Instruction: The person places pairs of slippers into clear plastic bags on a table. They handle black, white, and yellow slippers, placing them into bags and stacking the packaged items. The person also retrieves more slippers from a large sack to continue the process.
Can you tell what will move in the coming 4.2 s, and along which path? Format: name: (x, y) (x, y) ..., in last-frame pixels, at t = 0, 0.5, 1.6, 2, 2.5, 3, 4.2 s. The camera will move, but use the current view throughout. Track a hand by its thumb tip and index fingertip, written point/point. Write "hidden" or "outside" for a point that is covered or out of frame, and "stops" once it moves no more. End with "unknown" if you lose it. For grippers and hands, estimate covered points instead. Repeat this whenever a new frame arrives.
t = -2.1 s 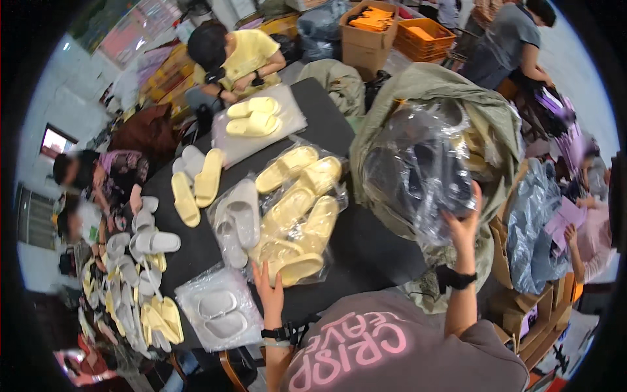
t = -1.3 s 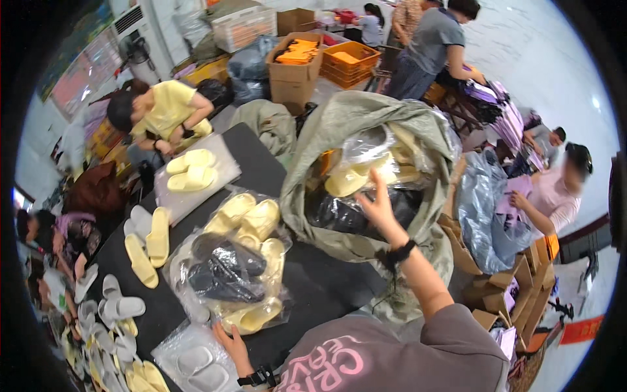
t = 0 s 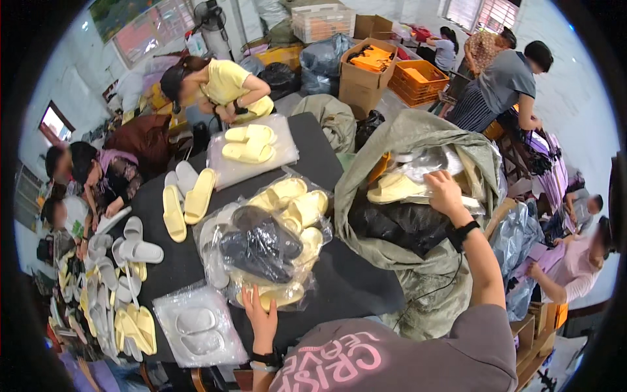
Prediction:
bunch of bagged yellow and white slippers: (416, 176) (336, 244) (233, 247) (245, 238) (253, 227) stops
bagged yellow slippers: (470, 171) (470, 171) (470, 171) (470, 171) (455, 182) (452, 162) (288, 246)
left hand: (273, 303)/(255, 286) (269, 290)/(251, 274) (221, 286)/(208, 278) (211, 259)/(198, 247) (208, 278)/(188, 266) (219, 260)/(203, 249) (239, 276)/(228, 265)
right hand: (436, 194)/(426, 177) (407, 267)/(379, 242) (333, 260)/(326, 232) (444, 208)/(460, 183) (454, 196)/(459, 173) (453, 182)/(451, 163) (296, 269)/(291, 261)

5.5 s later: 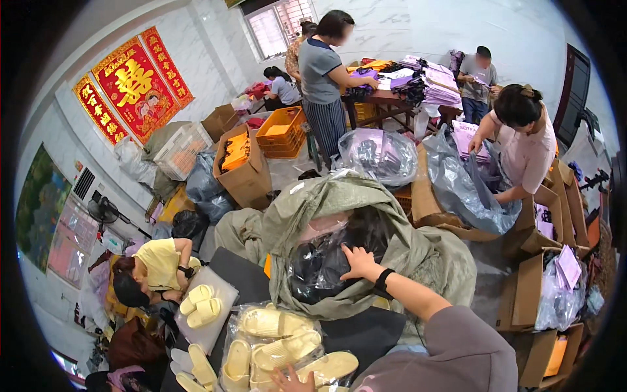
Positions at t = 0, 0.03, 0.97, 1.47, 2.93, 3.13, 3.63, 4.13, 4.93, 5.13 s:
bagged black slippers: (328, 263) (329, 263) (256, 357) (279, 368) (311, 367) stops
bagged pink slippers: (323, 225) (323, 225) (323, 225) (323, 225) (322, 261) (292, 313) (267, 372) (267, 373) (272, 378) (272, 378)
left hand: (313, 373)/(290, 364) (313, 373)/(290, 364) outside/(253, 391) (284, 387)/(267, 383) (273, 391)/outside outside outside outside/(259, 388) outside outside
right hand: (345, 279)/(344, 244) (344, 280)/(345, 246) (292, 386)/(245, 359) (294, 365)/(272, 348) (351, 264)/(359, 252) (334, 305)/(325, 297) (285, 355)/(285, 334) (315, 289)/(313, 268) (372, 263)/(357, 241) (368, 257)/(355, 248)

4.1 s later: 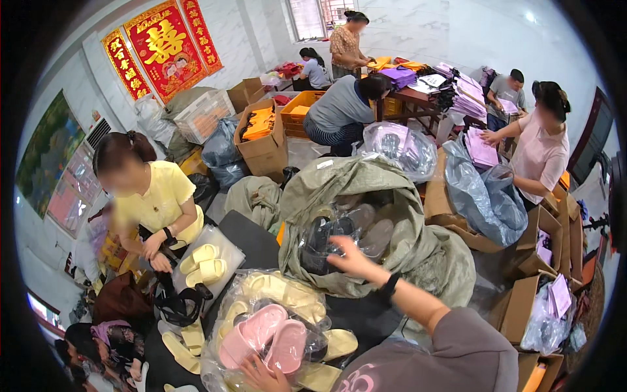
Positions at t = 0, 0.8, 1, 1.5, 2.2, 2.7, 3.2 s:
bagged light gray slippers: (370, 230) (368, 233) (366, 235) (366, 232) (261, 268) (247, 326) (260, 308)
left hand: (278, 363)/(253, 355) (273, 364)/(247, 360) (268, 367)/(244, 362) (263, 374)/(238, 369) (263, 381)/(239, 375) (267, 375)/(248, 373) (262, 368)/(238, 364)
right hand: (329, 260)/(330, 239) (381, 249)/(371, 225) (378, 242)/(368, 232) (383, 245)/(363, 229) (337, 252)/(312, 248) (299, 335)/(274, 329) (287, 325)/(264, 317)

